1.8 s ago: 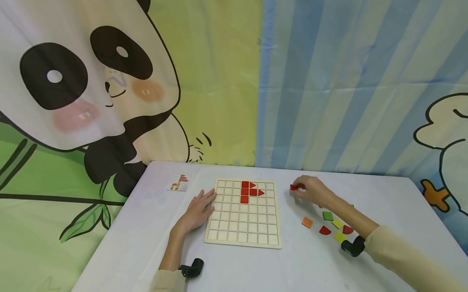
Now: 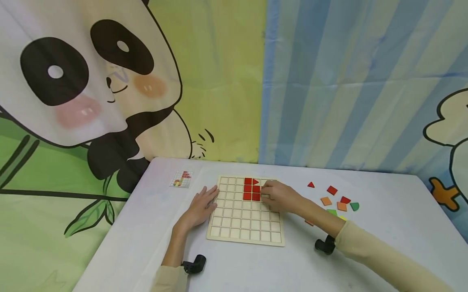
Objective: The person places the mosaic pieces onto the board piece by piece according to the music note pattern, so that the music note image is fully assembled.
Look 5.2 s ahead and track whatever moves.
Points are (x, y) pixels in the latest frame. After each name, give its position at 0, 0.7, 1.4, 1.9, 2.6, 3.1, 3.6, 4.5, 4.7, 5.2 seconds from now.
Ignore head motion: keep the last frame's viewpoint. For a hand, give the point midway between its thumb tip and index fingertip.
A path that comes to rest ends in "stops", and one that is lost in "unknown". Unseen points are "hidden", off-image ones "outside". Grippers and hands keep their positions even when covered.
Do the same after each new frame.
red square tile: (332, 190) (332, 190) (332, 190) (309, 189) (264, 197) stops
right hand: (261, 200) (323, 196) (329, 195) (306, 193) (262, 202) (263, 200) (263, 201) (309, 188) stops

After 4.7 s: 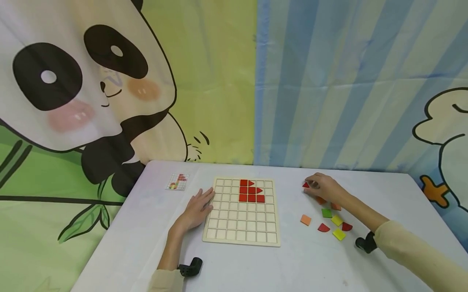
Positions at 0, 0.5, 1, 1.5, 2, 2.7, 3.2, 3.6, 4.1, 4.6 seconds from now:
red triangle tile: (306, 185) (305, 185) (280, 196) (268, 198) stops
right hand: (304, 188) (304, 188) (278, 198) (265, 201) (266, 201) (267, 200) (267, 201) (273, 199) (331, 205) (339, 212)

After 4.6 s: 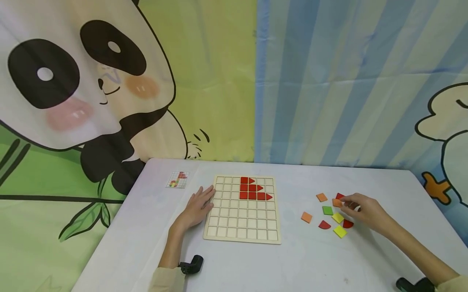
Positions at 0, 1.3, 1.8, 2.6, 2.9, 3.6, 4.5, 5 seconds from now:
orange square tile: (337, 203) (309, 204) (249, 210) (243, 204) stops
right hand: (340, 209) (309, 209) (248, 214) (241, 209) (241, 207) (244, 213) (323, 209) (325, 217)

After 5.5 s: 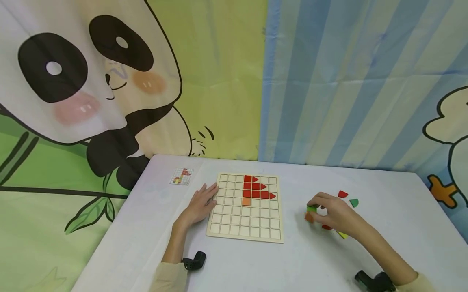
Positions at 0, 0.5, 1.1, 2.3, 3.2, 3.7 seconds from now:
green square tile: (312, 208) (251, 214) (244, 212) stops
orange square tile: (309, 217) (309, 217) (309, 217) hidden (310, 215) (283, 214)
right hand: (308, 214) (250, 219) (243, 218) (261, 208) (309, 221) (281, 218)

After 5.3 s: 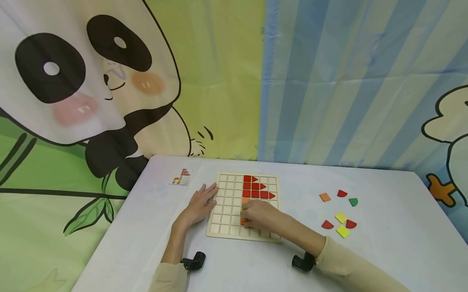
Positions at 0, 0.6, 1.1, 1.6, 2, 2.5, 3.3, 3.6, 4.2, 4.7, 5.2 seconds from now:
red quarter-circle tile: (328, 225) (328, 225) (328, 225) (328, 225) (328, 224) (328, 224) (275, 227) (249, 229) (243, 229) stops
right hand: (244, 228) (245, 228) (284, 233) (321, 227) (322, 227) (323, 228) (270, 232) (246, 233) (241, 236) stops

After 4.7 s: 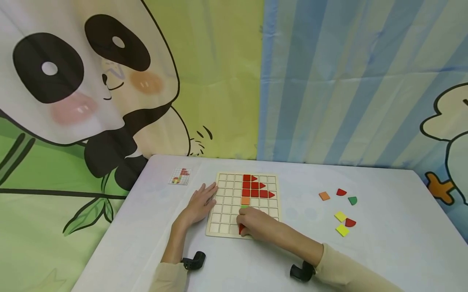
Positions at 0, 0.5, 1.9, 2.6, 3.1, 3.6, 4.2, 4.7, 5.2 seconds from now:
yellow square tile: (340, 216) (340, 216) hidden (340, 216) (325, 202) (255, 199) (236, 227) stops
right hand: (239, 236) (241, 237) (330, 214) (340, 221) (321, 207) (252, 208) (234, 234) stops

